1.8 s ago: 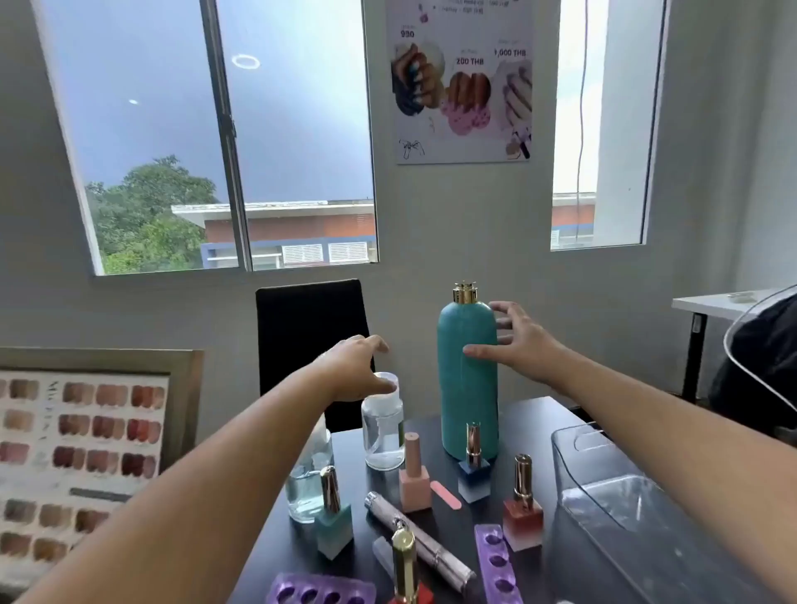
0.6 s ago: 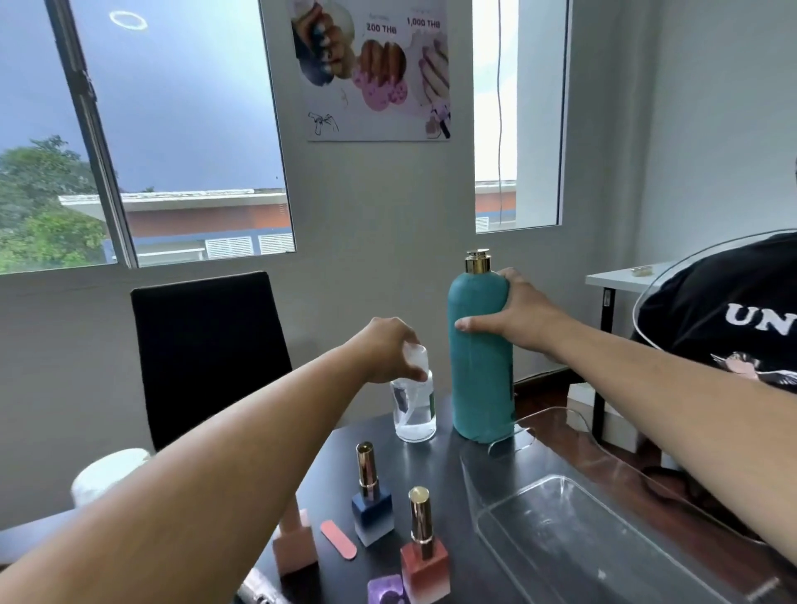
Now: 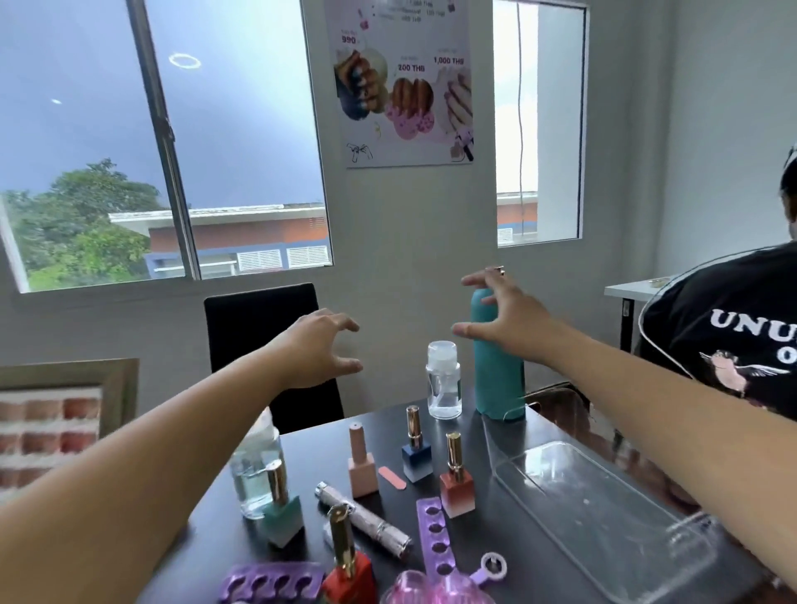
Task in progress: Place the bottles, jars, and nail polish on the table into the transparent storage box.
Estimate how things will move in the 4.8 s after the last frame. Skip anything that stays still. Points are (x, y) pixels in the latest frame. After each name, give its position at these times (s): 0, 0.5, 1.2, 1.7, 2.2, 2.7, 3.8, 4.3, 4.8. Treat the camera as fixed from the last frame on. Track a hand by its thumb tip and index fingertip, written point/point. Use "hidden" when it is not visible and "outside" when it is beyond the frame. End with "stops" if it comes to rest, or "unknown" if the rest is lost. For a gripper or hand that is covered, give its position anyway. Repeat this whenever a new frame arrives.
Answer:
clear pump bottle of pale blue liquid: (258, 467) (245, 477) (394, 394) (450, 406) (442, 407) stops
navy blue nail polish: (416, 453) (415, 458) (485, 405) (510, 417) stops
peach pink nail polish: (361, 469) (361, 469) (361, 469) (361, 469) (361, 469) (360, 473) (408, 424) stops
rose gradient nail polish: (456, 486) (456, 486) (456, 486) (456, 486) (456, 486) (457, 489) (465, 439) (460, 432) (460, 432)
red nail polish: (347, 573) (347, 573) (347, 573) (347, 573) (347, 573) (347, 573) (347, 573) (347, 573) (344, 592)
left hand: (364, 364)/(359, 325) (264, 437)/(274, 398) (404, 371)/(405, 342) (461, 385)/(462, 354) (409, 374)/(405, 339) (367, 443)/(367, 427) (410, 393)/(409, 381) (341, 396)/(341, 377) (287, 475)/(286, 460)
right hand: (450, 327)/(460, 282) (409, 430)/(400, 419) (481, 372)/(476, 369) (502, 385)/(496, 381) (467, 377)/(460, 369) (450, 453)/(439, 448) (458, 400)/(452, 395) (408, 407)/(401, 398) (323, 547)/(313, 522)

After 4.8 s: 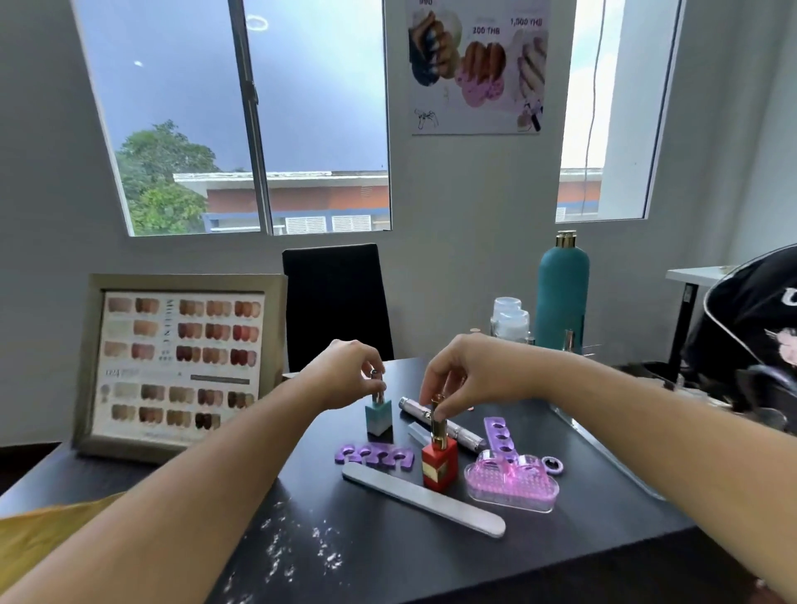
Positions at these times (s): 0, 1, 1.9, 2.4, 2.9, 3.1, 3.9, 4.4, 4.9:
turquoise nail polish: (379, 413) (448, 369) (455, 367) stops
red nail polish: (438, 458) (499, 366) stops
silver pen-shaped nail tool: (446, 426) (446, 426) (446, 426) (444, 430) (429, 411) (460, 379) (630, 426) (619, 430) (619, 430)
purple toe separator: (499, 438) (499, 438) (499, 438) (499, 439) (490, 417) (530, 366) (666, 418) (658, 427) (658, 427)
left hand: (387, 380)/(384, 371) (445, 337)/(450, 336) (433, 358)/(436, 345) (420, 423)/(438, 420) (409, 405)/(421, 398) (441, 378)/(451, 368) (597, 411)/(621, 411) (549, 353)/(564, 349) (448, 447)/(455, 430)
right hand: (431, 418)/(420, 404) (490, 339)/(488, 332) (473, 361)/(473, 357) (477, 443)/(499, 427) (480, 406)/(484, 402) (521, 358)/(525, 348) (655, 413)/(653, 400) (604, 381)/(599, 371) (538, 473)/(527, 462)

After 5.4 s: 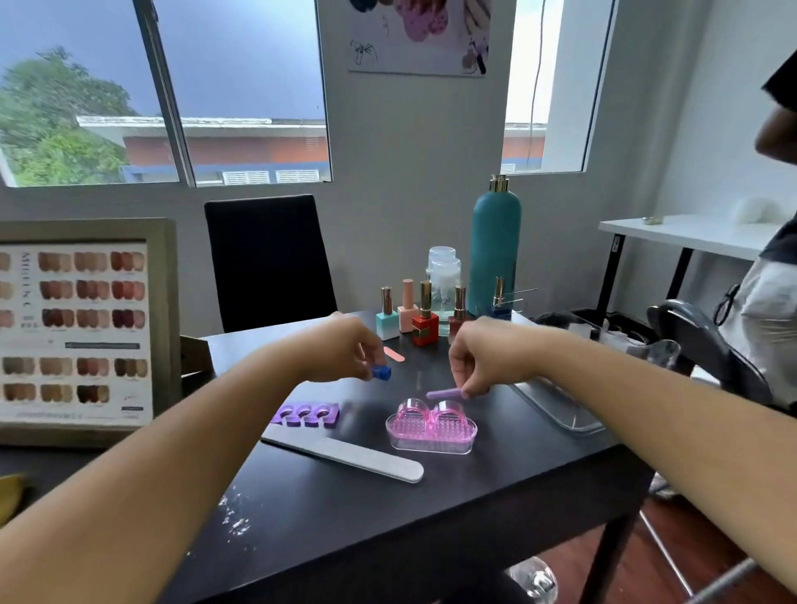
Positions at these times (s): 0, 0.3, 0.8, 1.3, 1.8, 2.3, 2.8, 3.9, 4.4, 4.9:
purple toe separator: (305, 415) (305, 415) (305, 415) (305, 415) (305, 415) (316, 410) (401, 322) (534, 361) (528, 365) (522, 368)
small tube with blue cap: (375, 370) (441, 298) (526, 333) (533, 352) stops
lilac ring-tipped tool: (448, 394) (506, 303) (585, 352) (567, 371) hidden hidden hidden hidden hidden hidden
pink nail brush: (431, 427) (431, 427) (431, 427) (431, 427) (431, 427) (427, 427) (495, 320) (588, 353) stops
left hand: (371, 374)/(378, 368) (440, 298)/(455, 294) (517, 328)/(533, 328) (486, 308)/(499, 302) (328, 395)/(339, 378) (313, 412)/(319, 401) (405, 330)/(405, 317) (522, 340)/(531, 324) (361, 375)/(367, 356) (291, 454)/(301, 440)
right hand: (468, 394)/(467, 394) (523, 314)/(526, 311) (571, 358)/(574, 353) (535, 321)/(539, 321) (417, 408)/(419, 391) (404, 417)/(407, 401) (478, 303)/(484, 293) (560, 319)/(571, 315) (419, 377)/(422, 370) (400, 378)/(407, 373)

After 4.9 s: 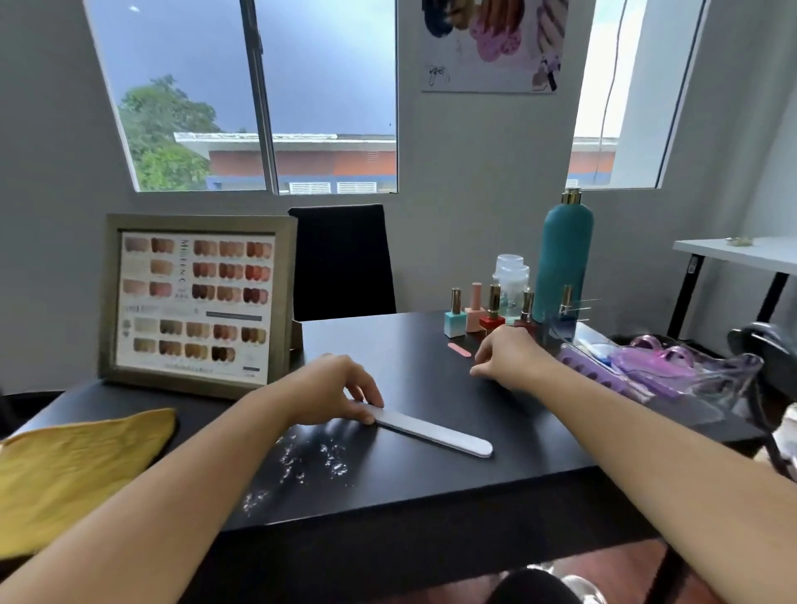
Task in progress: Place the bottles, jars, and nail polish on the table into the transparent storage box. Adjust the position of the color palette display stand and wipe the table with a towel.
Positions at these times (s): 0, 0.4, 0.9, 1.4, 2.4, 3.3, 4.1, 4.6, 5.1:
long white nail file: (423, 430) (425, 424) (427, 408) (574, 348) (612, 371) (609, 386) hidden hidden hidden
small pink nail file: (460, 349) (458, 349) (458, 354) (619, 295) (649, 368) (649, 368) hidden hidden hidden
framed nail color palette: (196, 306) (196, 306) (196, 306) (196, 306) (196, 306) (196, 306) (196, 306) (196, 306) (215, 316)
left hand: (377, 420)/(384, 410) (375, 411)/(382, 401) (375, 397)/(382, 391) (528, 312)/(543, 312) (580, 339)/(591, 331) (572, 337)/(575, 335) (199, 360)/(193, 354) (128, 362)/(94, 327) (115, 371)/(117, 340)
right hand: (469, 369)/(475, 366) (455, 348)/(469, 353) (470, 361)/(468, 361) (629, 308)/(627, 303) (635, 352)/(632, 343) (638, 338)/(636, 333) (329, 327)/(328, 329) (301, 336)/(304, 332) (309, 330)/(301, 332)

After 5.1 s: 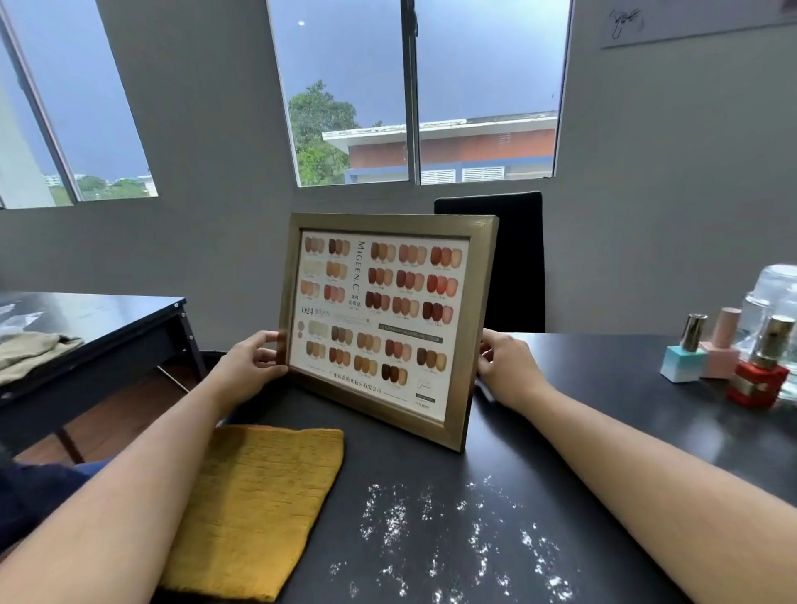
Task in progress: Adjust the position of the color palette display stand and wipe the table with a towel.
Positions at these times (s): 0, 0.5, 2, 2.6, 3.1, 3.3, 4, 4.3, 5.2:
framed nail color palette: (379, 324) (369, 319) (365, 314) (364, 317) (363, 320) (361, 321) (357, 323) (352, 327) (352, 327)
left hand: (287, 369)/(289, 338) (278, 375)/(283, 354) (271, 378)/(266, 362) (261, 391)/(259, 372) (255, 389)/(255, 371) (251, 387)/(252, 371) (250, 390)/(250, 372) (247, 383)/(235, 359) (230, 459)/(224, 446)
right hand: (476, 349)/(466, 349) (455, 344)/(459, 349) (481, 364)/(488, 372) (472, 393)/(479, 398) (474, 404)/(480, 401) (472, 404)/(475, 403) (476, 397)/(476, 392) (482, 388)/(485, 387) (300, 475)/(327, 457)

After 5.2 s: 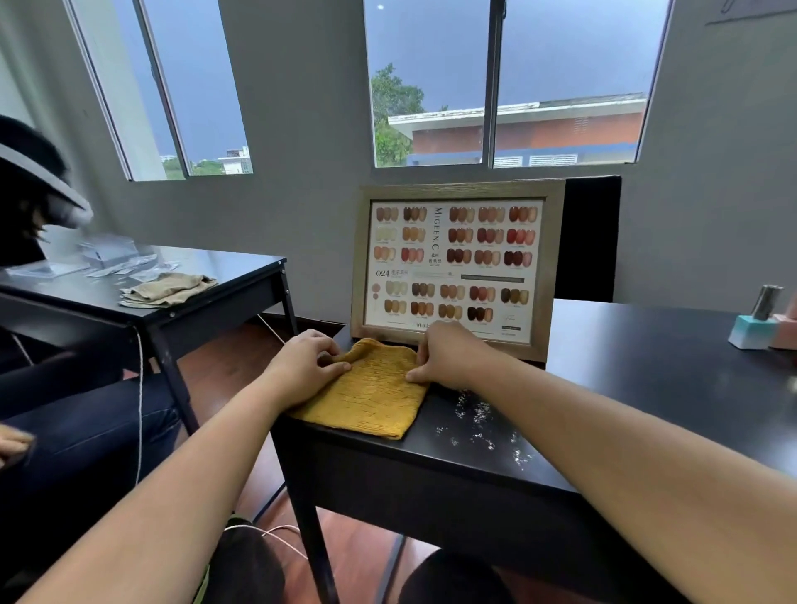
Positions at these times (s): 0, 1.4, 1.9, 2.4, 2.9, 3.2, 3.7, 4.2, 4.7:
yellow towel: (365, 389) (613, 435) (571, 426) (553, 412) (640, 429) (532, 423) (672, 429) (714, 452) (569, 450)
left hand: (348, 363)/(342, 356) (454, 366)/(442, 362) (424, 375)/(417, 356) stops
right hand: (404, 377)/(422, 369) (550, 427)/(554, 383) (504, 427)/(511, 380) (499, 390)/(502, 378) (581, 414)/(573, 383) (467, 430)/(453, 390) (582, 408)/(578, 376) (638, 436)/(611, 397) (517, 466)/(493, 414)

